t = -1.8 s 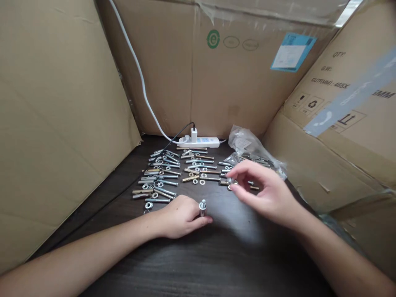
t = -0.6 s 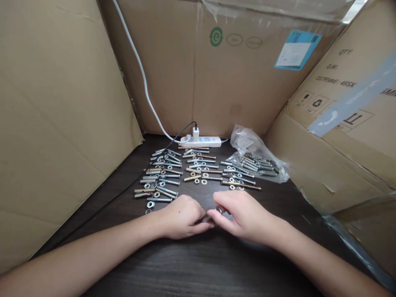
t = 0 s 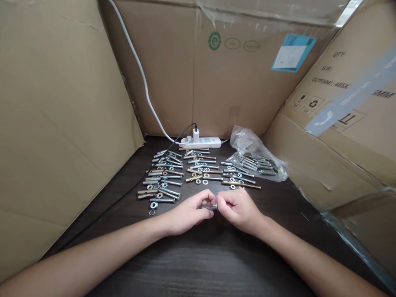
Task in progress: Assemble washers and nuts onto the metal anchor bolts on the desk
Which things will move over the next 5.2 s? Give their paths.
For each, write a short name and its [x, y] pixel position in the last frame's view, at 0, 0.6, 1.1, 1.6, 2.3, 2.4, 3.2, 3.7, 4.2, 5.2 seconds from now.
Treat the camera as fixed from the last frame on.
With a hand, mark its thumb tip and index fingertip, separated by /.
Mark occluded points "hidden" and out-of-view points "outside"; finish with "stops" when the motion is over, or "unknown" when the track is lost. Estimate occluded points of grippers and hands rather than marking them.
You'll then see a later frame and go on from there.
silver anchor bolt with washer: [209, 206] [211, 201] [213, 197] [212, 197] [213, 200] [213, 200] [214, 201] [216, 204] hidden hidden
left hand: [213, 216]/[215, 209] [211, 194]/[212, 198] [215, 194]/[213, 200] [215, 197]/[214, 200] [216, 200]/[215, 202] [216, 199]/[214, 204] [217, 201]/[215, 206] [219, 205]/[215, 208] stops
right hand: [217, 201]/[230, 213] [210, 195]/[216, 197] [221, 202]/[216, 197] [222, 202]/[216, 192] [222, 204]/[217, 197] [221, 205]/[216, 199] [220, 205]/[220, 202] [223, 198]/[226, 207] [220, 205]/[222, 208] [219, 201]/[229, 214]

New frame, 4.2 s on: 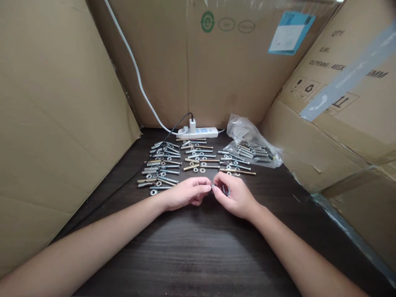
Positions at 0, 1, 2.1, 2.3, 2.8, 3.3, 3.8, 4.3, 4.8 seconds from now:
right hand: [215, 189]/[217, 192] [214, 185]/[223, 197] [219, 192]/[215, 188] [217, 191]/[215, 189] [215, 192]/[219, 194] [217, 195]/[223, 196] [218, 196]/[224, 196] [214, 194]/[224, 199] [217, 194]/[218, 193]

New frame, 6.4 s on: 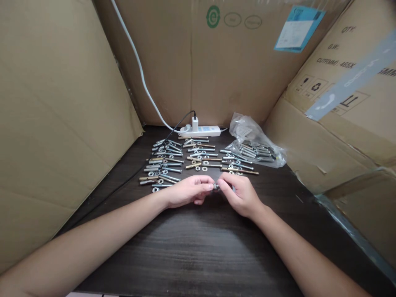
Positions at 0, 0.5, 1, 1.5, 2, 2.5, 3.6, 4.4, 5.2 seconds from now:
right hand: [219, 182]/[222, 192] [222, 190]/[217, 187] [220, 192]/[215, 187] [218, 190]/[220, 190] [221, 194]/[220, 194] [220, 192]/[223, 196] [220, 190]/[217, 186] [218, 191]/[218, 190] [218, 191]/[219, 192]

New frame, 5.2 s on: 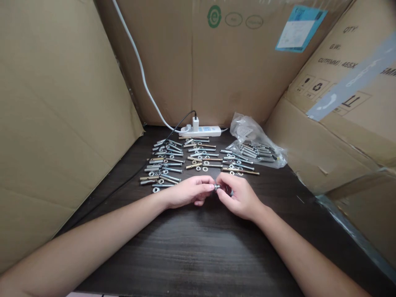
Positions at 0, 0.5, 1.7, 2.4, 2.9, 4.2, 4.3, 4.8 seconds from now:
silver anchor bolt with washer: [214, 188] hidden [213, 189] [213, 188] [213, 187] [243, 159] [264, 157] [267, 159]
silver hex nut: [217, 186] hidden hidden [215, 187] [215, 186] [239, 155] hidden hidden
right hand: [219, 191]/[220, 192] [216, 185]/[223, 195] [216, 185]/[225, 197] [216, 185]/[220, 193] [215, 187]/[220, 195] [239, 164]/[239, 162] [258, 158]/[256, 155] [267, 158]/[263, 155]

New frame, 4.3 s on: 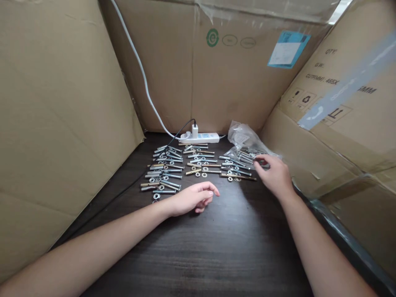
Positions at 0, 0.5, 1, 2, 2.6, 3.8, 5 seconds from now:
gold threaded bolt: [246, 178] [246, 178] [244, 177] [236, 176] [232, 164] [212, 185] [211, 188]
gold anchor sleeve: [226, 176] [226, 176] [226, 176] [223, 176] [235, 154] [212, 183] [210, 187]
left hand: [216, 195]/[217, 197] [216, 197]/[215, 200] [215, 198]/[215, 201] [215, 199]/[215, 203] [212, 190]/[212, 183] [215, 196]/[213, 189] [218, 198]/[218, 194]
right hand: [256, 164]/[254, 161] [264, 164]/[260, 161] [249, 175]/[245, 173] [245, 177]/[243, 179] [230, 177]/[227, 176] [211, 193]/[209, 191] [213, 195]/[209, 195]

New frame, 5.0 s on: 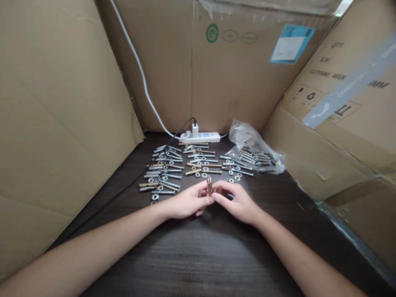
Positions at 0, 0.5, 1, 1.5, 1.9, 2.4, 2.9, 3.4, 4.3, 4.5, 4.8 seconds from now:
gold threaded bolt: [210, 189] [212, 188] [211, 187] [210, 187] [210, 187] [208, 188] [207, 188] [208, 188] [209, 189] [214, 196] [217, 200]
gold anchor sleeve: [210, 188] [211, 190] [211, 189] [211, 189] [210, 189] [208, 190] [207, 190] [207, 190] [209, 192] [214, 198] [217, 201]
thin spring washer: [238, 179] [238, 179] [238, 180] [237, 180] [237, 180] [238, 181] [237, 181] [237, 182] [235, 180] [223, 183] [216, 184]
left hand: [218, 199]/[218, 195] [218, 202]/[215, 200] [218, 201]/[215, 199] [218, 202]/[215, 199] [219, 202]/[214, 199] [218, 202]/[213, 200] [220, 203]/[212, 201] [220, 204]/[212, 201] [221, 206]/[215, 205] [222, 213]/[221, 211] [222, 216]/[221, 215]
right hand: [213, 196]/[209, 196] [241, 179]/[238, 179] [240, 182]/[238, 181] [242, 183]/[237, 180] [241, 183]/[236, 179] [242, 183]/[238, 179] [243, 184]/[240, 181] [244, 186]/[242, 184] [238, 182]/[240, 184] [227, 187]/[225, 187] [223, 190]/[213, 185]

